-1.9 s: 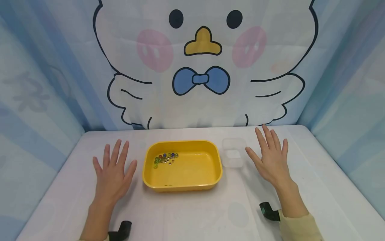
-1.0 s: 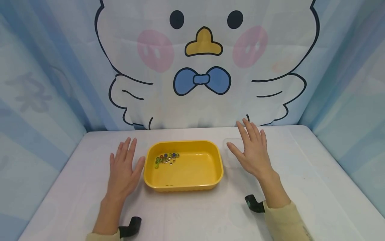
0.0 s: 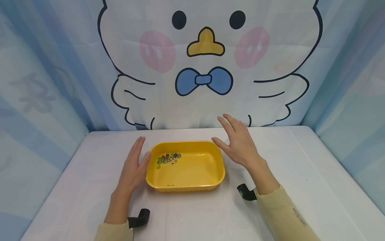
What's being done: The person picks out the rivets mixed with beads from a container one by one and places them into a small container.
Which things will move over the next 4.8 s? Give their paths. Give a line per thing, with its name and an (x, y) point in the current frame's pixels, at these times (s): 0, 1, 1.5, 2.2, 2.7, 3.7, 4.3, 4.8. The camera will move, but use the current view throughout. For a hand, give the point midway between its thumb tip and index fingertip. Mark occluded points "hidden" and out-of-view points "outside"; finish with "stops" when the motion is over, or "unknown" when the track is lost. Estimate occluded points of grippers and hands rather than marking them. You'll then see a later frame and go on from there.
left hand: (150, 144) (151, 143) (152, 145) (155, 148) stops
right hand: (217, 128) (205, 126) (200, 126) (191, 127) (187, 129) (176, 138) (172, 146) (171, 150)

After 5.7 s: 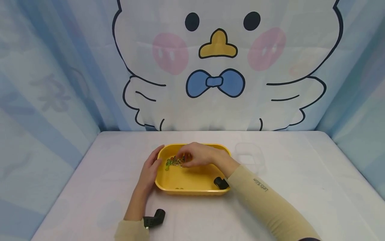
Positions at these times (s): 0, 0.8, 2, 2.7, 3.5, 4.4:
small silver rivet: hidden hidden hidden hidden (180, 162) (193, 144)
right hand: (181, 163) (181, 167) (182, 168) (184, 166) (183, 162) (196, 145)

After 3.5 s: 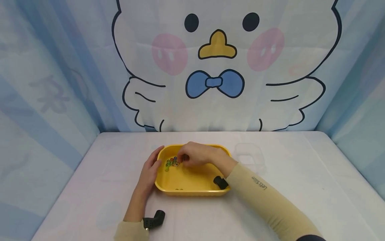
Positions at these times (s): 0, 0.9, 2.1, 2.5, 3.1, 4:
small silver rivet: (180, 163) (193, 145) (225, 138) (232, 141) (238, 146) hidden
right hand: (183, 163) (196, 146) (227, 140) (233, 143) (239, 147) (242, 149)

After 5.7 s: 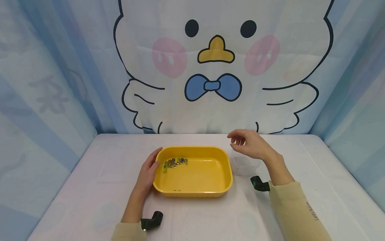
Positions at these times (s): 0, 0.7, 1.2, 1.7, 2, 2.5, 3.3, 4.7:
right hand: (231, 142) (224, 141) (217, 142) (211, 142) (206, 141) (197, 143) (189, 150) (186, 163)

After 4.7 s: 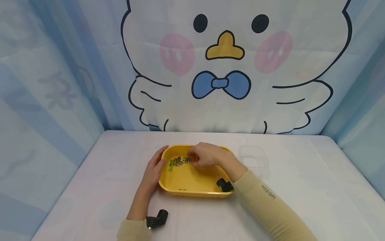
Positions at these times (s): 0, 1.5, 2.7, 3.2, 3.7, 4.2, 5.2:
small silver rivet: hidden hidden hidden (190, 163) (193, 158) (204, 148) (236, 147)
right hand: (192, 161) (196, 166) (195, 164) (194, 163) (196, 158) (206, 149) (238, 148)

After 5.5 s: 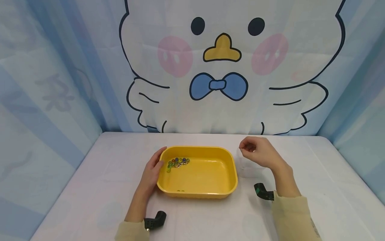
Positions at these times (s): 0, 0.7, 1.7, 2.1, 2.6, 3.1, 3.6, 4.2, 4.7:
right hand: (242, 151) (246, 151) (242, 146) (237, 142) (230, 139) (219, 138) (206, 140) (193, 149) (189, 156)

